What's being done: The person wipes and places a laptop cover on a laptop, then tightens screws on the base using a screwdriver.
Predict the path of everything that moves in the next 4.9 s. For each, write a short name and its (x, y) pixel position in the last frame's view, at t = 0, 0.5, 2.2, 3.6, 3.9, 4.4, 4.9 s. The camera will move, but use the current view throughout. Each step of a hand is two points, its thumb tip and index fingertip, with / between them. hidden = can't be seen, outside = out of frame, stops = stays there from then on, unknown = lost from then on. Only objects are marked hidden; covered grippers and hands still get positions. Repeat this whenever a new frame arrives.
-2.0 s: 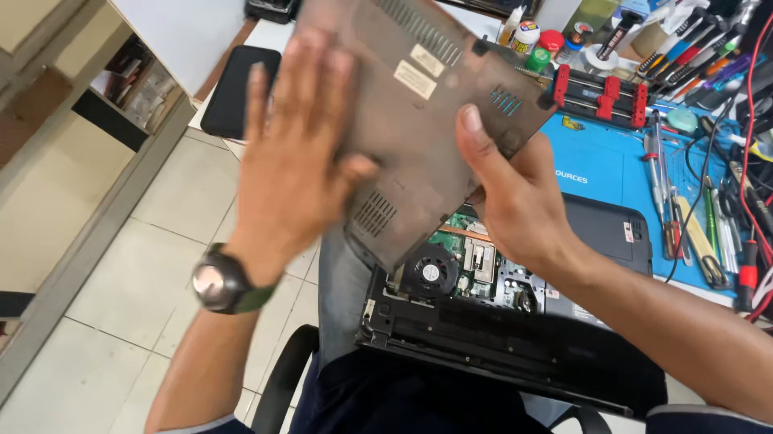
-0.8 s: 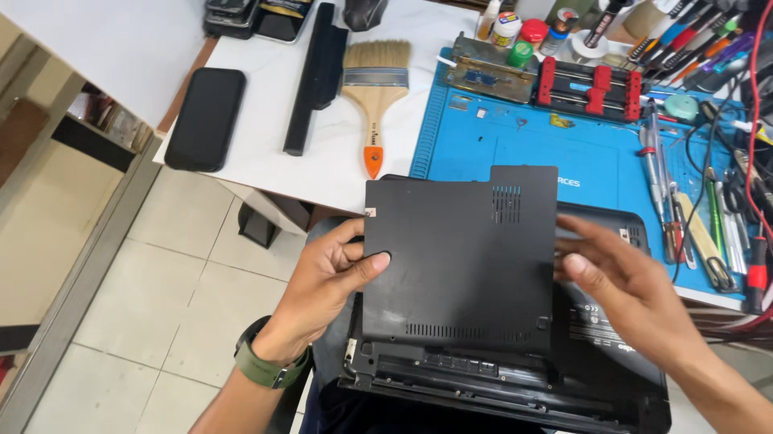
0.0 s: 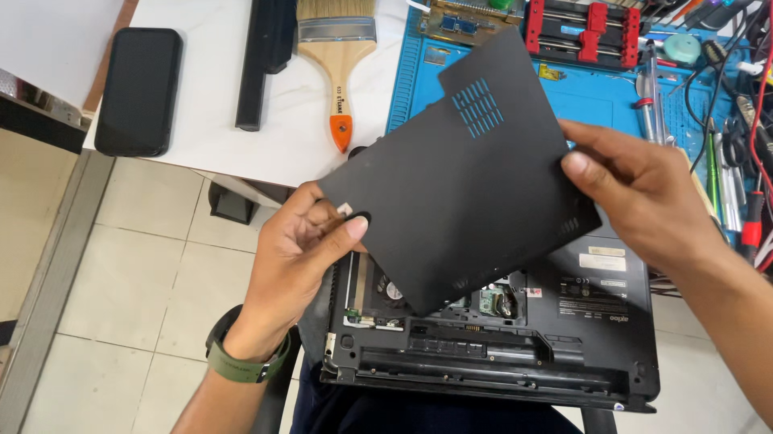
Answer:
black laptop cover panel: (461, 181) (438, 208) (474, 160) (439, 233) (439, 230) (442, 226) (439, 235)
left hand: (362, 223)/(341, 228) (367, 268)/(361, 246) (376, 241)/(381, 217) (369, 301)/(350, 240) (369, 300)/(351, 240) (366, 300)/(347, 243) (368, 299)/(344, 235)
right hand: (571, 161)/(558, 124) (456, 114)/(446, 118) (460, 86)/(471, 64) (423, 180)/(434, 143) (423, 180)/(446, 147) (420, 178)/(453, 149) (423, 178)/(449, 155)

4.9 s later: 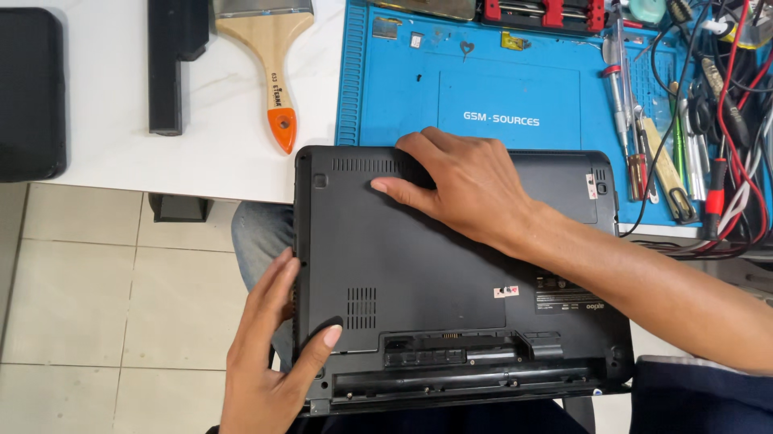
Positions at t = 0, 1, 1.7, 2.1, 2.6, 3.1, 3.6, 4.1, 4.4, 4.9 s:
left hand: (332, 330)/(297, 260) (304, 325)/(291, 256) (308, 326)/(292, 256) (316, 323)/(298, 255) (312, 315)/(297, 250) (306, 313)/(296, 252) (327, 343)/(281, 255) (320, 338)/(285, 255) (317, 331)/(288, 254) (331, 326)/(295, 256)
right hand: (380, 184)/(408, 153) (391, 200)/(391, 141) (391, 199)/(396, 139) (397, 200)/(391, 142) (393, 195)/(384, 143) (387, 196)/(378, 145) (381, 196)/(379, 140) (399, 194)/(396, 125) (380, 191)/(389, 133) (371, 203)/(391, 133)

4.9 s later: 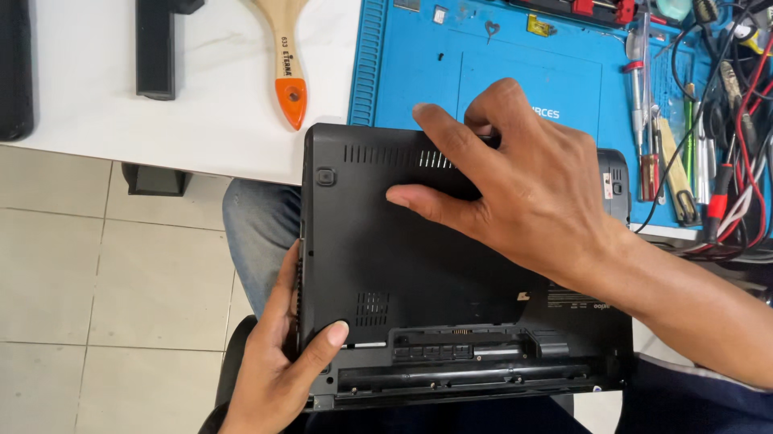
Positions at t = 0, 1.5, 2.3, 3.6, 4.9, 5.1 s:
black laptop cover panel: (423, 231) (433, 229) (430, 245) (427, 242) (432, 247) (434, 248)
black laptop: (469, 268) (469, 268) (469, 268) (469, 268) (483, 260) (486, 263)
left hand: (340, 321)/(298, 242) (399, 322)/(325, 238) (401, 320)/(304, 212) (340, 319)/(309, 233) (343, 205)/(339, 194) (349, 204)/(345, 199)
right hand: (394, 191)/(423, 114) (391, 254)/(444, 124) (404, 266)/(415, 133) (419, 268)/(424, 133) (408, 265)/(418, 152) (464, 257)/(463, 196)

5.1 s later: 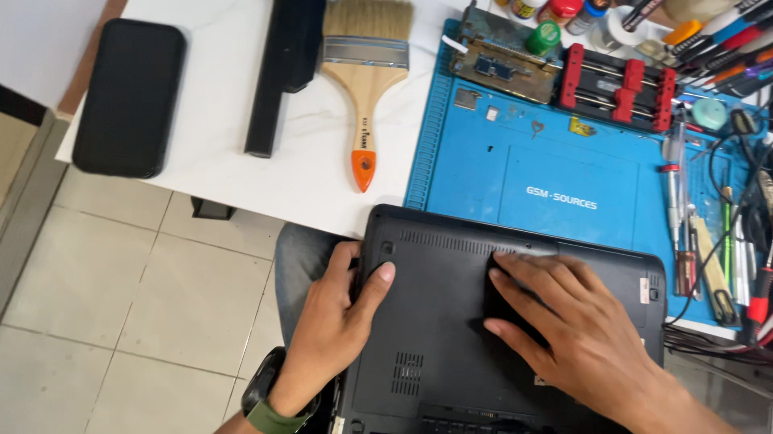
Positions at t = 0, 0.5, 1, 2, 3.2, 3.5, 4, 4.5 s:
black laptop: (505, 338) (507, 345) (515, 352) (527, 372) stops
silver screwdriver with red cap: hidden hidden hidden hidden (737, 205) (766, 371) (733, 393) (635, 389)
left hand: (386, 270)/(382, 262) (489, 332)/(496, 252) (504, 342)/(503, 254) (500, 220)/(493, 172) outside (509, 391)/(539, 408) (564, 380)/(598, 364) (555, 397)/(603, 378)
right hand: (485, 330)/(487, 273) (512, 353)/(516, 293) (568, 294)/(532, 265) (624, 339)/(608, 314) (731, 199)/(762, 210) (729, 350)/outside (721, 384)/outside (602, 389)/(631, 346)

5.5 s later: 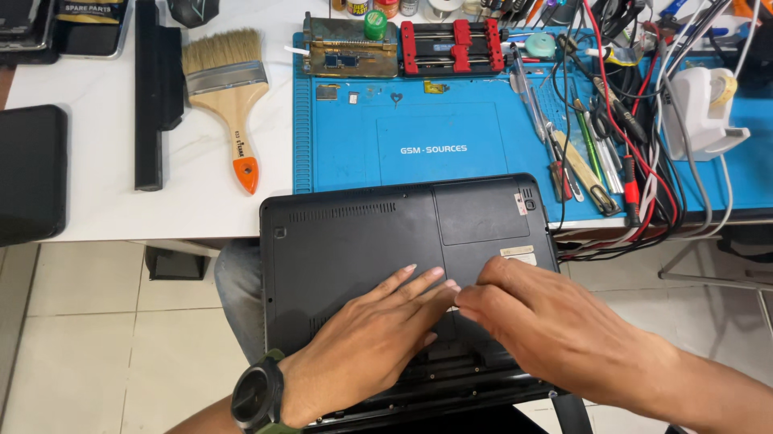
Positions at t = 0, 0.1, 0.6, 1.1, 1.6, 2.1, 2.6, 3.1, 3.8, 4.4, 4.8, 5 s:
silver screwdriver with red cap: hidden hidden hidden hidden hidden hidden hidden (490, 280) (518, 243) (568, 44) (575, 35) (577, 39)
wooden paintbrush with orange tip: (231, 102) (231, 102) (231, 102) (231, 102) (231, 102) (231, 102) (231, 102) (204, 51) (227, 87) (223, 97) stops
left hand: (433, 338)/(455, 294) (431, 339)/(453, 301) (432, 336)/(445, 286) (432, 336)/(446, 285) (432, 339)/(448, 289) (432, 337)/(447, 290) (409, 280)/(415, 248) (168, 95)/(165, 68) (242, 141)/(220, 101) (436, 92)/(443, 71) (483, 86)/(484, 71) (514, 81)/(505, 64)
right hand: (472, 309)/(468, 299) (459, 305)/(490, 308) (466, 304)/(450, 288) (445, 310)/(427, 266) (446, 313)/(422, 270) (459, 312)/(419, 278) (464, 312)/(421, 262) (476, 286)/(444, 245) (508, 248)/(492, 196) (541, 53)/(550, 21) (571, 38)/(582, 7) (579, 34)/(592, 1)

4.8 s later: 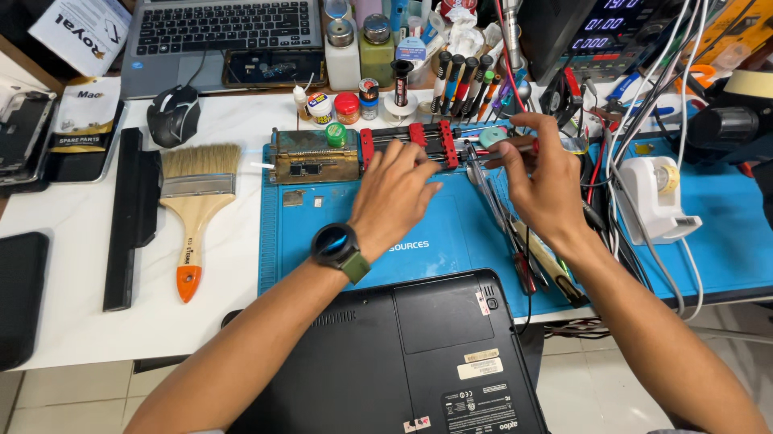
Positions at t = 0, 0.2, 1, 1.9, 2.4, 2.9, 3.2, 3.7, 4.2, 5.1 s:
silver screwdriver with red cap: (507, 145) (506, 154) (395, 235) (362, 279) (362, 286) (356, 297) (354, 299) hidden hidden hidden
left hand: (435, 185)/(435, 171) (463, 180)/(454, 164) (359, 249)/(340, 257) (342, 310)/(343, 286) (348, 368)/(341, 314) (350, 368)/(340, 314) (348, 368)/(340, 314) (349, 368)/(340, 314) (347, 370)/(338, 315) (355, 365)/(341, 310)
right hand: (505, 147)/(509, 122) (507, 149)/(513, 123) (377, 234)/(375, 200) (354, 282)/(341, 255) (354, 284)/(338, 264) (348, 281)/(335, 270) (339, 288)/(331, 272) (353, 299)/(346, 285) (378, 284)/(384, 287) (350, 295)/(335, 271)

